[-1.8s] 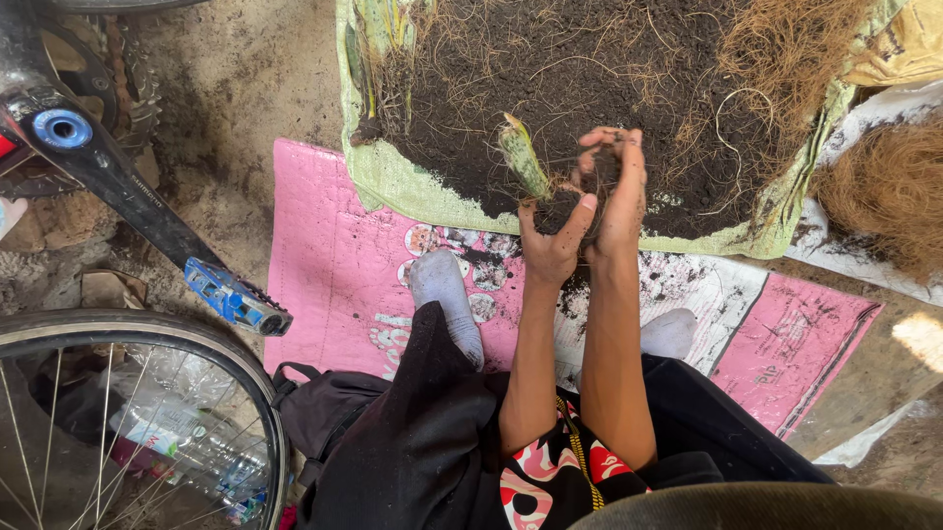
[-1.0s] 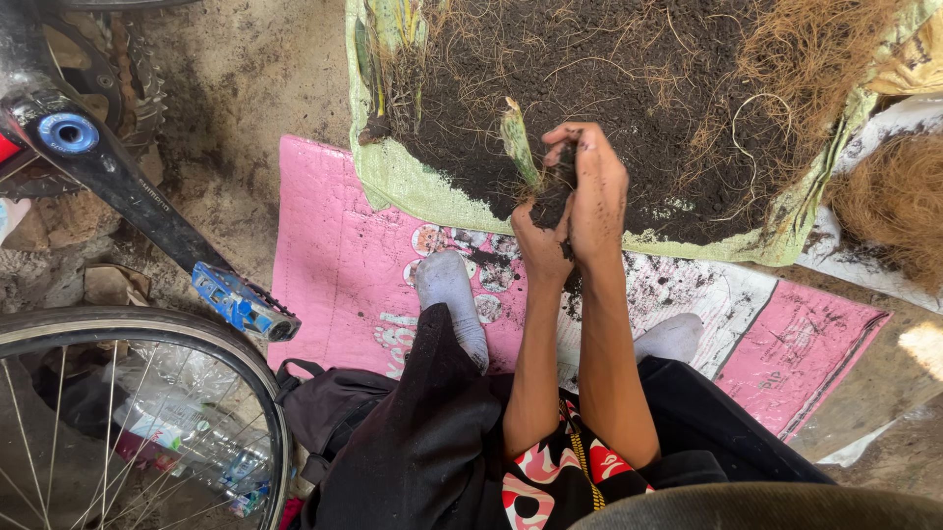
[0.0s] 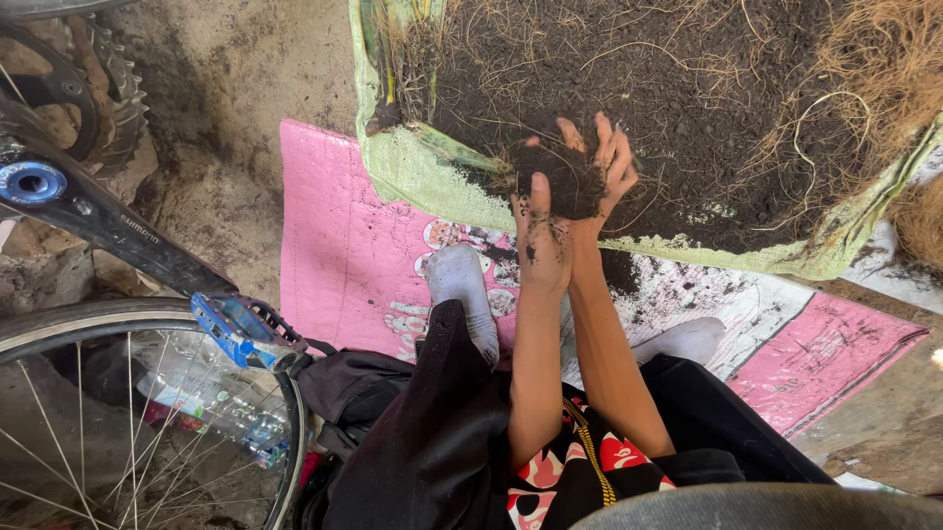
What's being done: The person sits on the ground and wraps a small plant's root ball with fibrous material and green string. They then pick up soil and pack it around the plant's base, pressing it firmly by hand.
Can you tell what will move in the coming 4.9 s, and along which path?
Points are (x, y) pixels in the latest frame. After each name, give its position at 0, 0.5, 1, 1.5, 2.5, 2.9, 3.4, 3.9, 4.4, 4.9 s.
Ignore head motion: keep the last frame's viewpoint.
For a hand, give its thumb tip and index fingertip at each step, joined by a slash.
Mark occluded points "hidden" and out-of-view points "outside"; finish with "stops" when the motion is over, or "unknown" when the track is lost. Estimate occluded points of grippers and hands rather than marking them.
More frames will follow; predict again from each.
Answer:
small green plant with soil root ball: (530, 174) (540, 189) (584, 195) (578, 195) (536, 206) (548, 226) (530, 212) (558, 210) (550, 194) (544, 183)
left hand: (533, 180)/(525, 156) (579, 195)/(587, 171) (546, 188)/(580, 164) (542, 189)/(571, 167) (543, 207)/(542, 183) (588, 218)/(583, 209) (532, 208)/(551, 182) (597, 209)/(594, 200) (495, 195)/(537, 155) (510, 183)/(544, 152)
right hand: (536, 147)/(569, 119) (713, 114)/(672, 113) (764, 157)/(677, 204) (673, 173)/(662, 157) (592, 171)/(574, 152) (646, 151)/(588, 142) (595, 178)/(563, 148) (653, 169)/(623, 145) (704, 128)/(762, 106) (546, 145)/(568, 113)

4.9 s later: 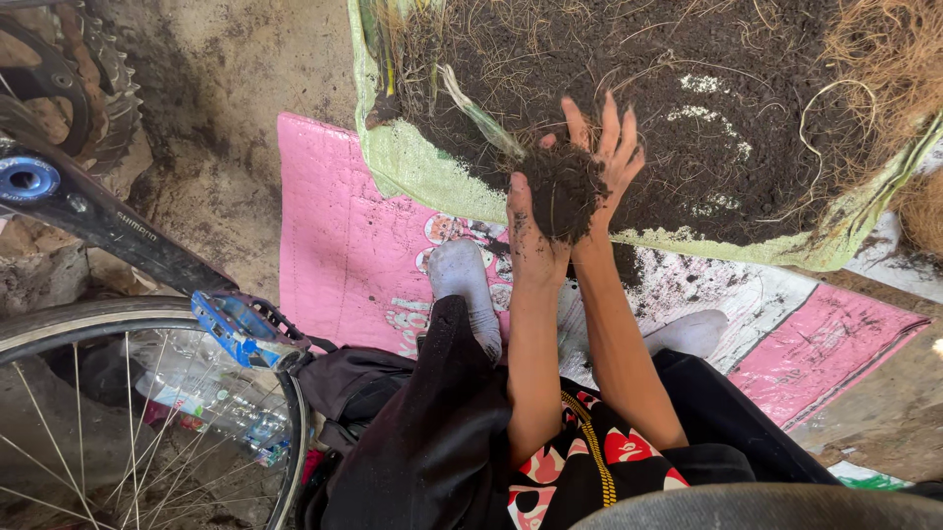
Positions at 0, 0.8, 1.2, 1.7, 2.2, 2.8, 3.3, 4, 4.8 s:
small green plant with soil root ball: (548, 177) (572, 184) (588, 200) (580, 197) (589, 195) (579, 202) (577, 203) (548, 215) (554, 197)
left hand: (514, 176)/(549, 145) (602, 193)/(596, 166) (554, 181)/(572, 164) (536, 178)/(582, 157) (567, 182)/(576, 159) (601, 205)/(592, 181) (580, 207)/(591, 187) (554, 194)/(560, 196) (580, 203)/(575, 179)
right hand: (550, 137)/(572, 104) (701, 149)/(716, 136) (609, 258)/(599, 202) (606, 249)/(603, 189) (612, 238)/(619, 183) (653, 195)/(658, 171) (704, 169)/(709, 129) (583, 170)/(628, 145) (697, 132)/(667, 140)

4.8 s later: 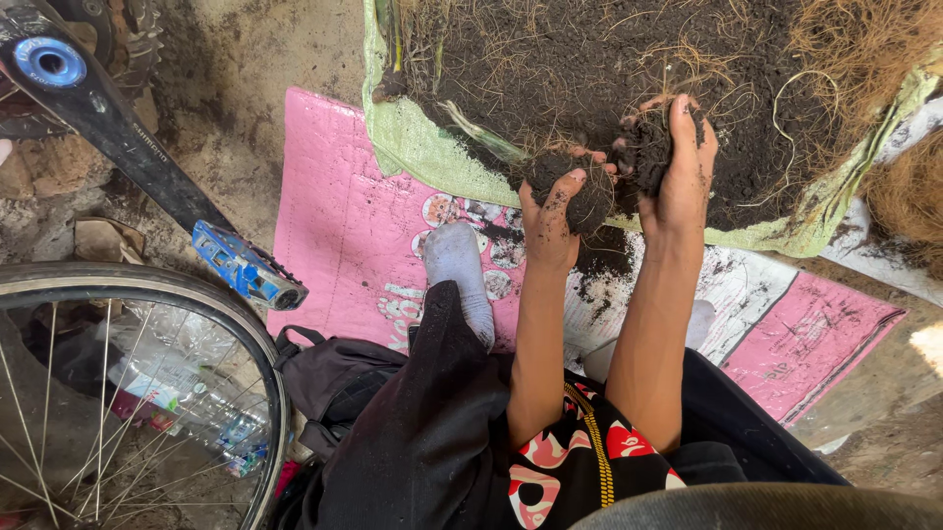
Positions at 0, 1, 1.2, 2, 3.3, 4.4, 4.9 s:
small green plant with soil root ball: (553, 174) (529, 172) (522, 177) (535, 185) (555, 204) (543, 166) (515, 166)
left hand: (578, 178)/(573, 158) (536, 173)/(540, 161) (535, 179)/(533, 169) (560, 166)/(557, 180) (587, 169)/(592, 145) (583, 161)/(551, 142) (538, 157)/(511, 147)
right hand: (685, 104)/(659, 116) (560, 149)/(539, 128) (561, 158)/(542, 101) (620, 147)/(582, 103) (602, 157)/(574, 143) (587, 139)/(621, 95) (576, 137)/(624, 106)

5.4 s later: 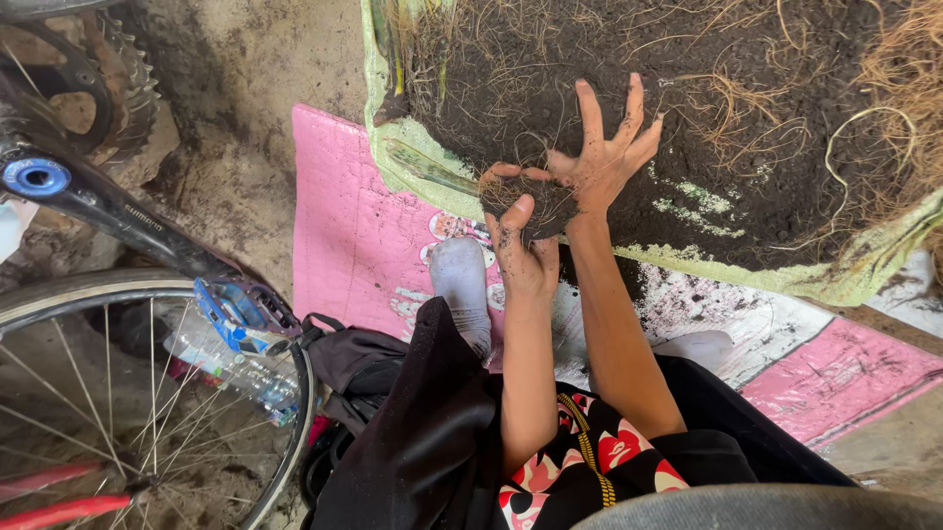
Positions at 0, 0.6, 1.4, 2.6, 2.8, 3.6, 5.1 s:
small green plant with soil root ball: (510, 194) (516, 215) (567, 246) (539, 233) (542, 231) (562, 241) (557, 257)
left hand: (527, 200)/(511, 172) (543, 223)/(521, 195) (551, 217)/(553, 193) (554, 228)/(544, 210) (561, 231)/(546, 211) (548, 205)/(564, 187) (545, 217)/(560, 195)
right hand: (544, 132)/(583, 83) (636, 120)/(659, 106) (589, 296)/(580, 242) (555, 192)/(581, 168) (571, 190)/(581, 173) (572, 281)/(562, 229) (570, 314)/(573, 274)

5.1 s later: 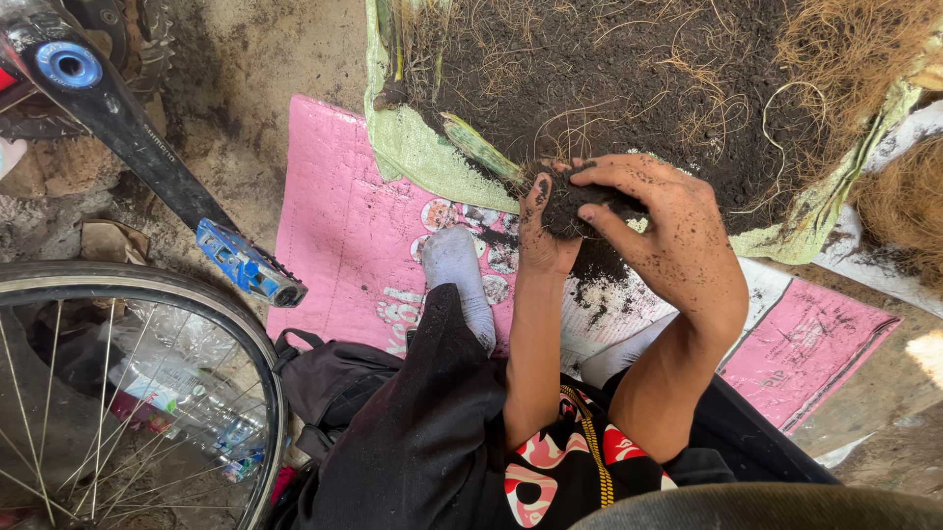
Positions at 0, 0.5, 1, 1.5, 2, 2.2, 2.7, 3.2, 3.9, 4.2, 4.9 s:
small green plant with soil root ball: (557, 194) (556, 198) (554, 192) (548, 182) (543, 170) (540, 164) (542, 177) (547, 178) (535, 171) (544, 178) (536, 186)
left hand: (541, 175)/(552, 161) (547, 180)/(555, 175) (535, 172)/(557, 164) (561, 172)/(553, 154) (563, 164)/(552, 156) (556, 152)/(546, 146) (555, 169)/(545, 159) (580, 176)/(561, 163) (543, 171)/(540, 153) (566, 172)/(545, 151) (565, 172)/(549, 159)
right hand: (578, 216)/(580, 176) (584, 202)/(585, 175) (614, 174)/(612, 139) (574, 153)/(620, 116) (608, 114)/(620, 33) (620, 90)/(615, 19) (622, 83)/(630, 67) (713, 85)/(708, 76) (561, 145)/(555, 116) (588, 146)/(581, 121) (599, 135)/(579, 131)

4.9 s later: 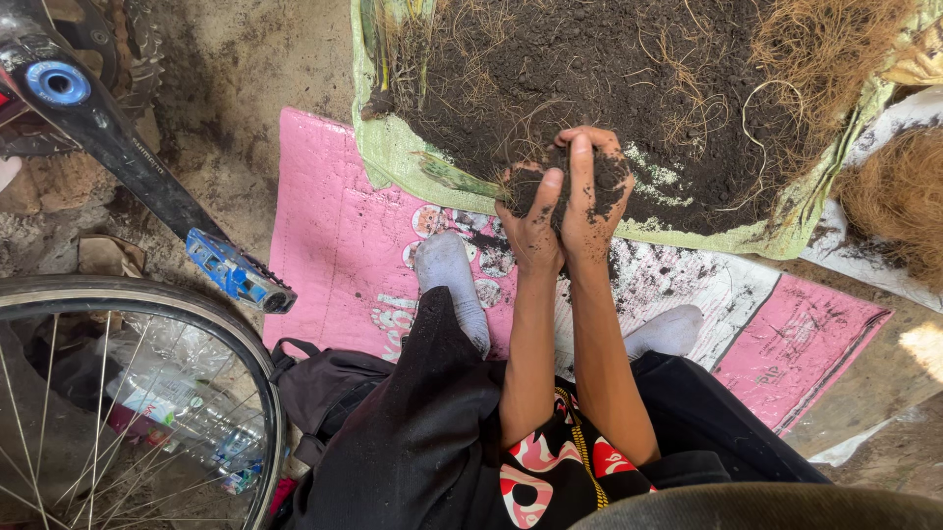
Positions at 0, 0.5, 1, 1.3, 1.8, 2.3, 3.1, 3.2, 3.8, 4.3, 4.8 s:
small green plant with soil root ball: (525, 191) (537, 190) (523, 196) (516, 182) (529, 191) (523, 197) (517, 196) (516, 195) (513, 193) (518, 176) (548, 183)
left hand: (553, 177)/(537, 166) (564, 178)/(546, 171) (528, 180)/(523, 179) (525, 180)/(534, 170) (556, 194)/(538, 171) (555, 189)/(545, 172) (536, 175)/(547, 170) (537, 174)/(547, 175) (526, 166)/(532, 167) (557, 175)/(533, 149) (543, 157)/(566, 158)
right hand: (583, 140)/(564, 137) (609, 141)/(566, 136) (593, 146)/(564, 174) (565, 160)/(577, 132) (587, 139)/(578, 126) (580, 145)/(558, 135) (565, 159)/(548, 147) (567, 160)/(546, 149) (576, 136)/(627, 109) (574, 145)/(572, 131) (580, 197)/(583, 144)

